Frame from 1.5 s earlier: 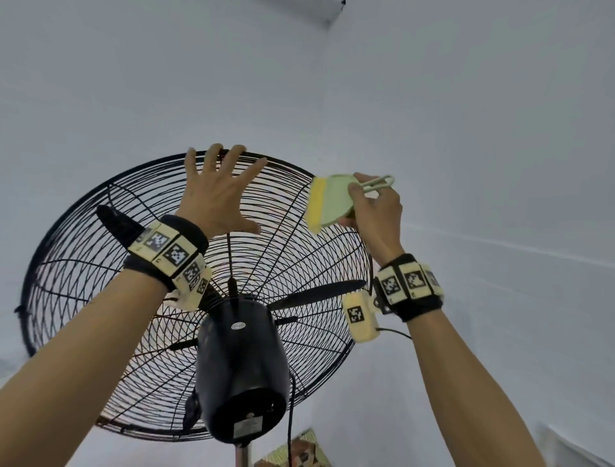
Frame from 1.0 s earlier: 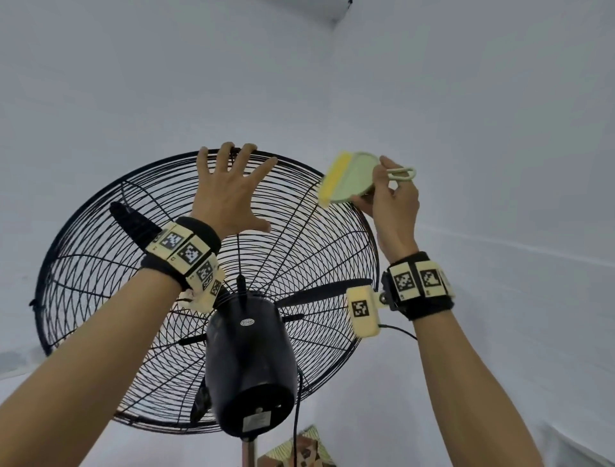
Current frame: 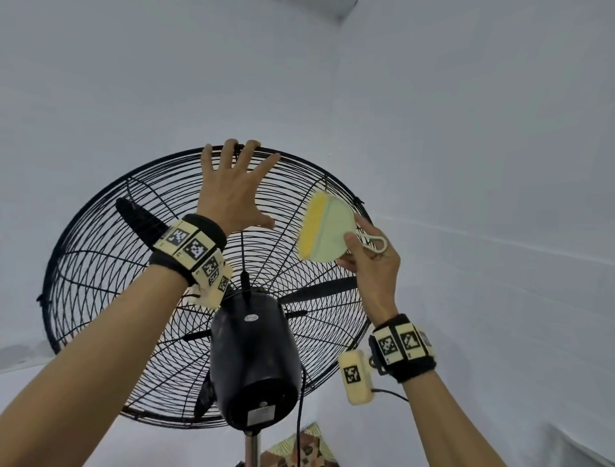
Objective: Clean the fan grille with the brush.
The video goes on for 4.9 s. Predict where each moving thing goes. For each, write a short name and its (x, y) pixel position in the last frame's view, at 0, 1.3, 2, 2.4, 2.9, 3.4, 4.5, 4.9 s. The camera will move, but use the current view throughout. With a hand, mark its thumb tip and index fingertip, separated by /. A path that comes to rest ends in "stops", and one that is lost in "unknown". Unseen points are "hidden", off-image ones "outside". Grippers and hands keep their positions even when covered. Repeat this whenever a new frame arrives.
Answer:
green hand brush with yellow bristles: (331, 229) (321, 253) (323, 253) (321, 257) (295, 277) (295, 275) (290, 281) (300, 271)
right hand: (350, 234)/(361, 215) (334, 263)/(342, 246) (333, 256)/(335, 239) (332, 260)/(334, 242) (309, 288)/(320, 279) (313, 282)/(318, 286) (307, 293)/(311, 294) (317, 281)/(320, 282)

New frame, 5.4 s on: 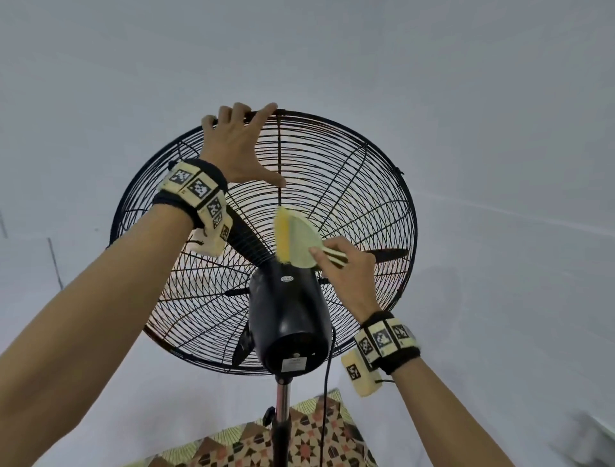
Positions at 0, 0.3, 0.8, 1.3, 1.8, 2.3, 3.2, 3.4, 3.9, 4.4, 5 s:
green hand brush with yellow bristles: (301, 240) (324, 244) (295, 239) (316, 226) (332, 226) (312, 210) (306, 197) (340, 206) (310, 172) (305, 175) (354, 166)
black pedestal fan: (275, 252) (272, 253) (268, 255) (266, 256) (257, 257) (260, 257) (259, 257) (257, 259) (258, 259) (259, 259) (253, 259)
left hand: (286, 184)/(267, 105) (284, 185)/(267, 106) (284, 184)/(267, 104) (293, 184)/(278, 105) (282, 183)/(263, 107) (284, 181)/(267, 107) (273, 180)/(263, 111) (270, 179)/(261, 110) (273, 180)/(264, 110) (274, 179)/(265, 111) (267, 179)/(258, 111)
right hand: (317, 249)/(322, 252) (332, 252)/(337, 258) (311, 246)/(319, 253) (330, 233)/(336, 240) (344, 230)/(349, 237) (328, 218)/(334, 224) (325, 205)/(331, 210) (350, 207)/(354, 211) (327, 181)/(334, 184) (326, 185)/(334, 182) (363, 166)/(375, 146)

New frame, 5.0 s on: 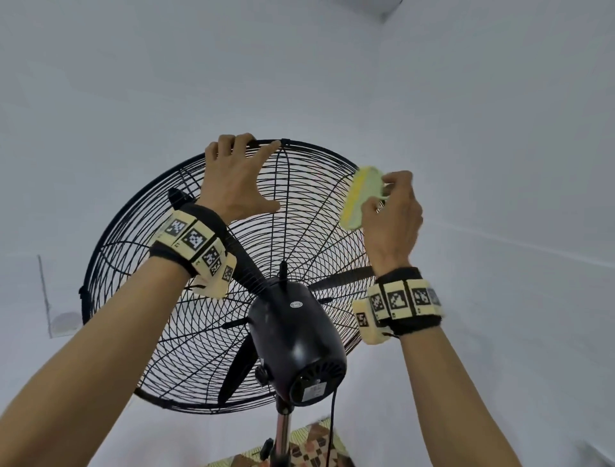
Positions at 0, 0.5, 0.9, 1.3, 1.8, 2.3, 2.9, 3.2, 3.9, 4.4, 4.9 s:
green hand brush with yellow bristles: (363, 196) (362, 187) (370, 187) (362, 163) (374, 167) (378, 168) (311, 129) (310, 148) (309, 179) (312, 144) (310, 181)
right hand: (372, 197)/(384, 179) (374, 184)/(401, 151) (387, 179)/(409, 160) (385, 149)/(406, 131) (394, 143)/(411, 125) (397, 142)/(413, 124) (328, 98)/(348, 80) (317, 102)/(340, 84) (327, 159)/(352, 139) (330, 139)/(354, 127) (325, 187)/(341, 166)

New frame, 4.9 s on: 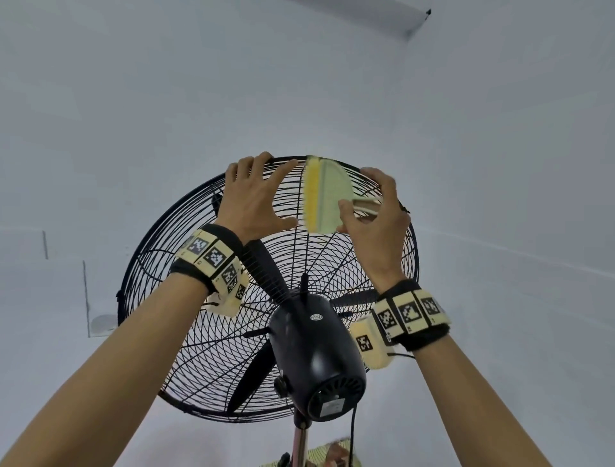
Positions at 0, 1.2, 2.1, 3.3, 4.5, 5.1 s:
green hand brush with yellow bristles: (330, 196) (324, 253) (319, 266) (331, 244) (414, 201) (442, 207)
black pedestal fan: (286, 298) (286, 297) (288, 297) (288, 295) (292, 294) (308, 293)
left hand: (296, 222)/(288, 161) (295, 220)/(285, 161) (296, 221)/(288, 162) (297, 219)/(286, 163) (299, 220)/(288, 162) (336, 249)/(302, 195)
right hand: (345, 202)/(360, 181) (338, 258)/(342, 238) (333, 273)/(338, 255) (345, 257)/(350, 258) (412, 215)/(413, 215) (446, 219)/(440, 223)

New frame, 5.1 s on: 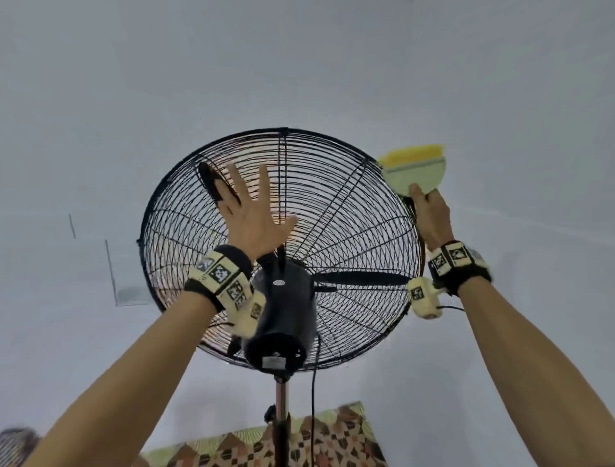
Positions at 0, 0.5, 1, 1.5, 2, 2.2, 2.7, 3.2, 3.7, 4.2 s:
green hand brush with yellow bristles: (414, 173) (477, 189) (372, 175) (327, 148) (311, 177) (294, 187) (276, 172) (254, 84) (252, 73) (244, 74)
black pedestal fan: (283, 262) (317, 286) (300, 349) (238, 362) (224, 346) (231, 338) (235, 332) (243, 328) (228, 330) (221, 330)
left hand: (299, 218)/(263, 166) (430, 284)/(364, 216) (386, 310)/(319, 221) (184, 297)/(213, 223) (90, 254)/(146, 216) (98, 234)/(128, 203) (101, 212)/(122, 195) (210, 213)/(177, 141) (204, 215)/(158, 147) (196, 215)/(149, 160)
right hand: (415, 185)/(415, 190) (479, 204)/(478, 202) (390, 203)/(385, 207) (322, 176)/(328, 171) (307, 197)/(307, 198) (285, 204)/(291, 206) (268, 194)/(283, 199) (241, 46)/(267, 47) (270, 91)/(270, 66) (240, 81)/(256, 94)

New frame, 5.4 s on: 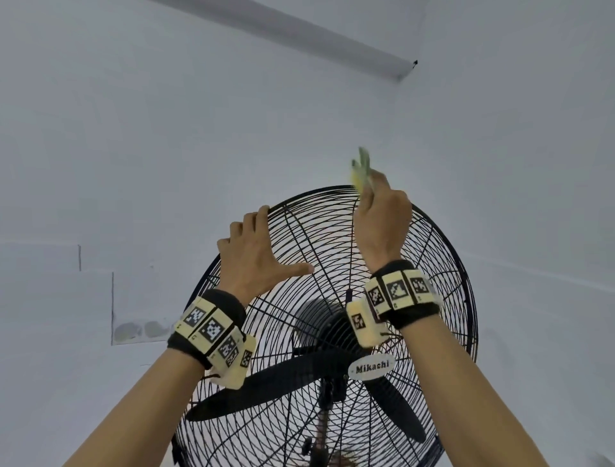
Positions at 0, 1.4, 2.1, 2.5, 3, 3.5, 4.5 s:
green hand brush with yellow bristles: (361, 172) (287, 217) (324, 219) (311, 237) (321, 246) (369, 244) (356, 275)
right hand: (363, 181)/(360, 166) (298, 237)/(290, 225) (323, 247)/(315, 237) (319, 263)/(312, 252) (332, 267)/(327, 261) (358, 270)/(355, 257) (360, 299)/(356, 292)

